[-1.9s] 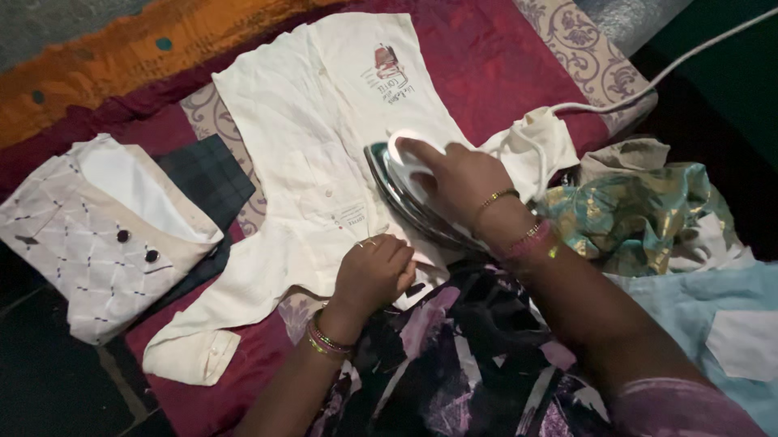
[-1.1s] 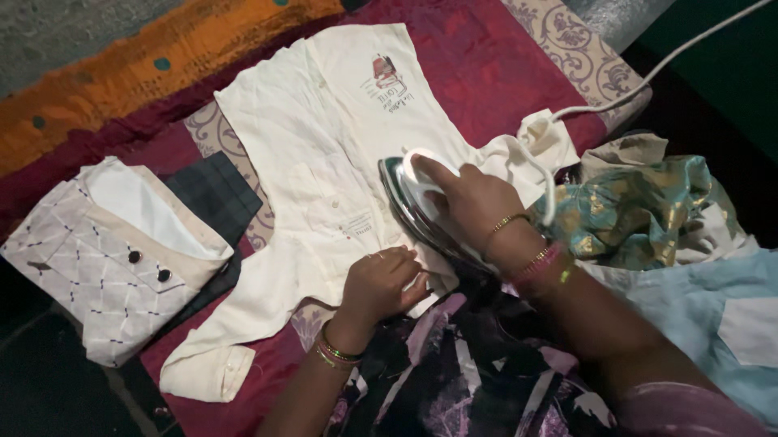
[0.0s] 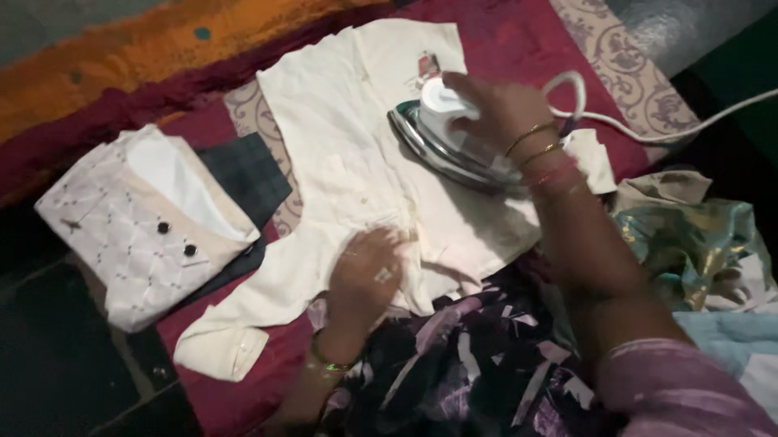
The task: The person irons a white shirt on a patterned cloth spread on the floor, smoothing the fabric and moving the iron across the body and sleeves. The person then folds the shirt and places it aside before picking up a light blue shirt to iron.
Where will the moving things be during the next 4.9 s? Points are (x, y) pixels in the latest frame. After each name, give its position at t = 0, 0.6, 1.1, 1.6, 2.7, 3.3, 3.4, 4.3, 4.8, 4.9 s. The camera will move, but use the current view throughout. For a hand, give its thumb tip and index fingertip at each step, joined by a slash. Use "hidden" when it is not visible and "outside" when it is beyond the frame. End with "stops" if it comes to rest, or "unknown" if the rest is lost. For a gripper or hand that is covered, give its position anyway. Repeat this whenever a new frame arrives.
white electric iron: (456, 140) (347, 185) (375, 187) (364, 180) (371, 173) (309, 136) (308, 119) (358, 139) (347, 101) (351, 120)
white long-sleeved shirt: (371, 170) (371, 175) (370, 163) (363, 154) (372, 175) (366, 185) (365, 191) (373, 182) stops
left hand: (401, 260)/(400, 245) (412, 302)/(406, 271) (335, 285)/(316, 274) (281, 302)/(281, 286) (294, 300)/(279, 298) (292, 303)/(280, 290) (298, 304)/(288, 279) (341, 209)/(301, 176) (347, 216)/(301, 178) (347, 218)/(301, 178)
right hand: (452, 127)/(447, 74) (345, 175)/(296, 169) (405, 230)/(346, 208) (343, 215)/(331, 162) (343, 184)/(346, 140) (266, 111)/(266, 65) (270, 81)/(264, 34) (329, 79)/(320, 56) (320, 30)/(315, 13) (312, 58)/(311, 37)

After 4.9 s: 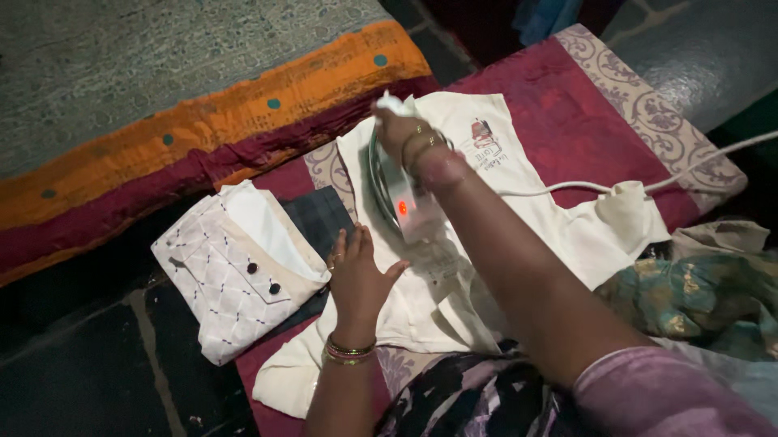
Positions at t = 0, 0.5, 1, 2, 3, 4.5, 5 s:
white electric iron: (407, 176) (376, 166) (428, 203) (423, 191) (424, 197) (589, 91) (619, 59)
left hand: (405, 265)/(364, 228) (409, 269)/(361, 228) (412, 268)/(362, 229) (414, 269)/(364, 231) (414, 270)/(366, 230) (388, 257)/(363, 235) (381, 260)/(358, 238)
right hand: (377, 125)/(375, 108) (351, 145)/(339, 99) (424, 197)/(382, 165) (405, 187)/(379, 156) (405, 190)/(377, 160) (574, 90)/(599, 39) (615, 82)/(662, 64)

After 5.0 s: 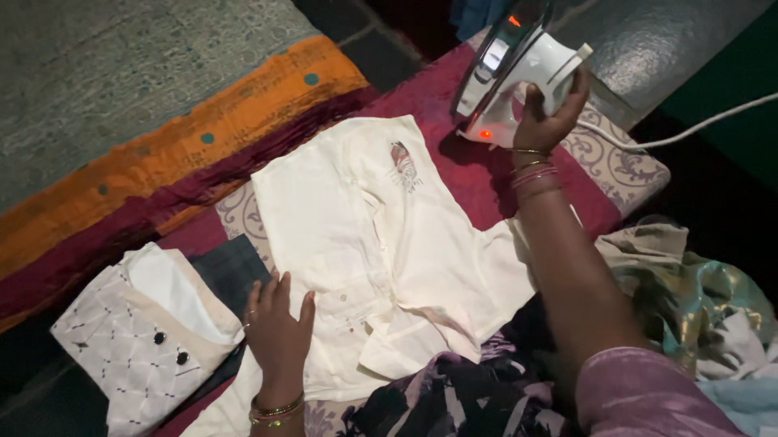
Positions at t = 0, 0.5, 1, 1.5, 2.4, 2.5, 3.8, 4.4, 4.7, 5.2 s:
white long-sleeved shirt: (371, 249) (371, 249) (372, 245) (366, 264) (369, 244) (364, 231) (399, 268) (384, 274) (378, 252) (377, 253)
left hand: (311, 295)/(285, 274) (313, 289)/(287, 264) (353, 400)/(346, 374) (318, 395)/(317, 377) (214, 194)/(167, 166) (276, 232)/(235, 199) (360, 390)/(357, 353) (306, 233)/(306, 230) (286, 197)/(265, 178) (263, 193)/(247, 190)
right hand: (531, 88)/(579, 64) (507, 107)/(551, 78) (501, 338)/(481, 302) (510, 284)/(506, 270) (400, 119)/(404, 76) (392, 141)/(393, 109) (513, 276)/(508, 258) (389, 197)/(372, 190) (371, 151)/(360, 94) (367, 175)/(374, 138)

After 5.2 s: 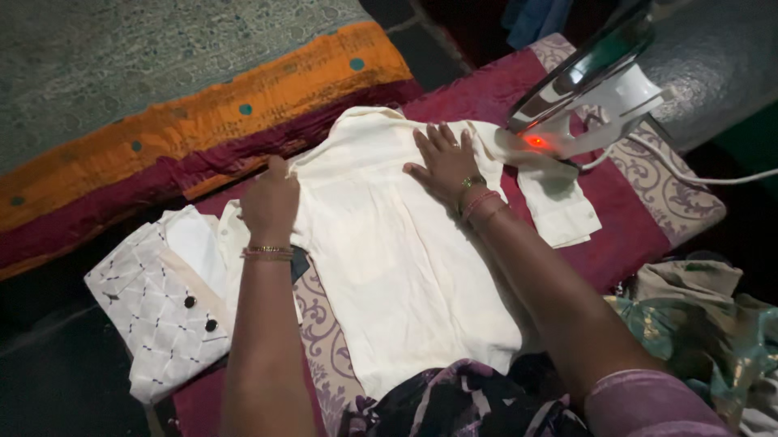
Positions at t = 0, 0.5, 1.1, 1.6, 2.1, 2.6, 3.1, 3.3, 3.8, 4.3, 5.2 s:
white long-sleeved shirt: (401, 249) (409, 239) (423, 235) (400, 253) (418, 249) (419, 221) (418, 212) (414, 215) (418, 209) (417, 211) (422, 230)
left hand: (295, 174)/(279, 168) (387, 210)/(373, 183) (394, 223)/(374, 185) (379, 346)/(327, 299) (388, 385)/(382, 331) (386, 252)/(372, 250) (432, 307)/(442, 299) (433, 304)/(443, 299) (423, 288)/(434, 284) (441, 277)/(421, 264) (444, 339)/(454, 331)
right hand: (406, 168)/(417, 131) (379, 246)/(380, 188) (449, 251)/(456, 200) (441, 248)/(442, 201) (403, 356)/(401, 339) (458, 321)/(433, 293) (493, 268)/(485, 257) (501, 278)/(501, 265) (508, 266)/(506, 260) (509, 322)/(496, 311) (501, 299)/(494, 293)

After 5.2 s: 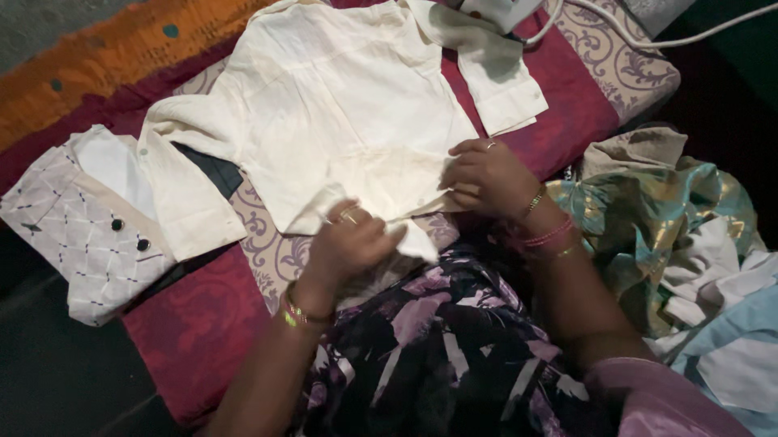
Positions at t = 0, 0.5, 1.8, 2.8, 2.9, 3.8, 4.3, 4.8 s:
white electric iron: (498, 12) (498, 12) (498, 12) (370, 168) (351, 157) (386, 164) (319, 84) (444, 137)
white long-sleeved shirt: (353, 121) (348, 124) (370, 149) (352, 146) stops
left hand: (393, 238)/(402, 228) (379, 238)/(361, 215) (332, 290)/(316, 294) (347, 248)/(285, 214) (347, 248)/(285, 214) (348, 250)/(285, 215) (345, 251)/(283, 215) (336, 174)/(300, 142)
right hand: (450, 193)/(443, 187) (468, 182)/(472, 150) outside (340, 172)/(339, 134) (319, 157)/(320, 121) (357, 157)/(353, 101) (285, 65)/(281, 18) (423, 131)/(423, 77)

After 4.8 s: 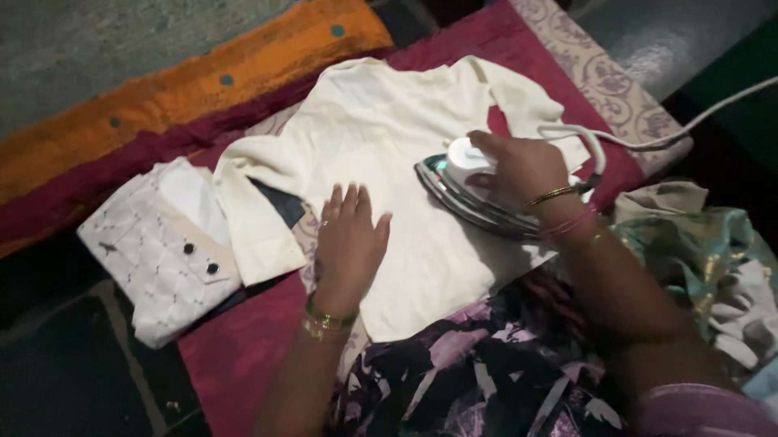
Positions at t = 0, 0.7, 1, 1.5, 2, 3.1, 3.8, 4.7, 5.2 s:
white electric iron: (486, 192) (457, 148) (495, 181) (477, 168) (476, 166) (454, 175) (380, 151) (398, 203) (390, 204)
left hand: (389, 219)/(358, 190) (391, 206)/(361, 174) (391, 206)/(361, 174) (390, 206)/(360, 173) (390, 210)/(360, 174) (397, 214)/(358, 172) (325, 198)/(280, 177) (278, 196)/(268, 175) (300, 198)/(275, 173)
right hand: (472, 185)/(473, 140) (439, 132)/(446, 95) (485, 172)/(483, 112) (454, 156)/(444, 108) (475, 156)/(486, 126) (446, 152)/(469, 129) (351, 134)/(371, 116) (381, 195)/(372, 157) (366, 189)/(360, 150)

